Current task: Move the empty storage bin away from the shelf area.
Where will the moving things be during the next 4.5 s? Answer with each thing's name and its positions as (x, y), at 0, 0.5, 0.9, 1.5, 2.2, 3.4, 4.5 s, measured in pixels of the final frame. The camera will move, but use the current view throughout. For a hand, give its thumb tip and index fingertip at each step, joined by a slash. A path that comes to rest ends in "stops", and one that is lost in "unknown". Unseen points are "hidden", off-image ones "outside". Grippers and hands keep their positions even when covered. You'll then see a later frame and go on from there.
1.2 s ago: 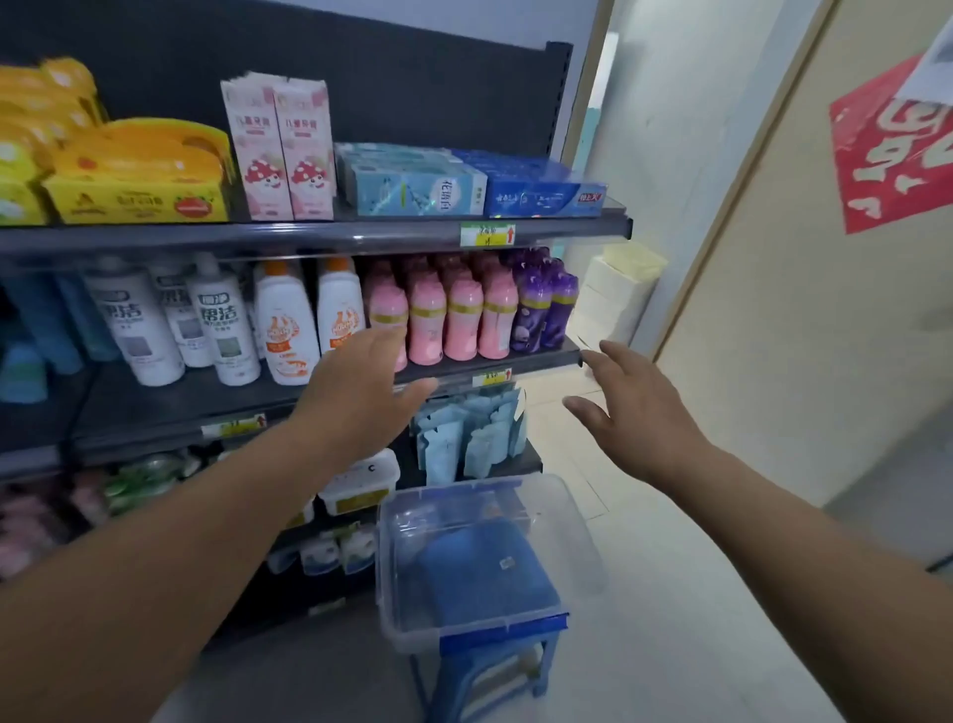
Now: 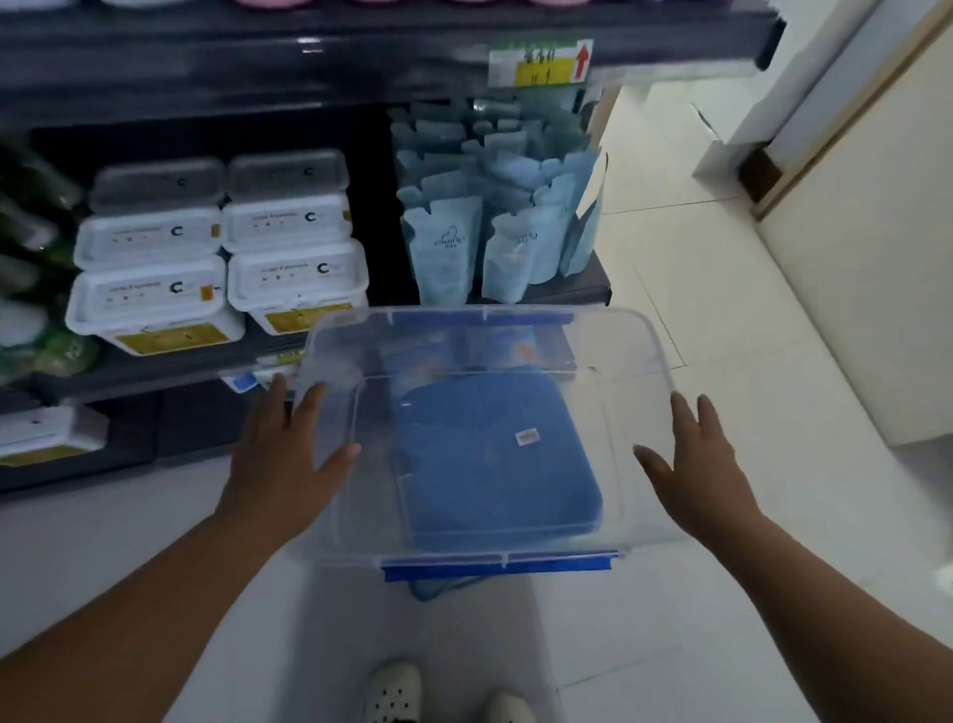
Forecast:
clear plastic storage bin with blue latches: (488, 440) (494, 447) (631, 416) hidden hidden hidden outside
left hand: (354, 439)/(314, 377) (356, 446)/(323, 384) (427, 368)/(390, 272) unknown
right hand: (635, 445)/(678, 391) (636, 468)/(691, 412) (858, 486)/outside unknown

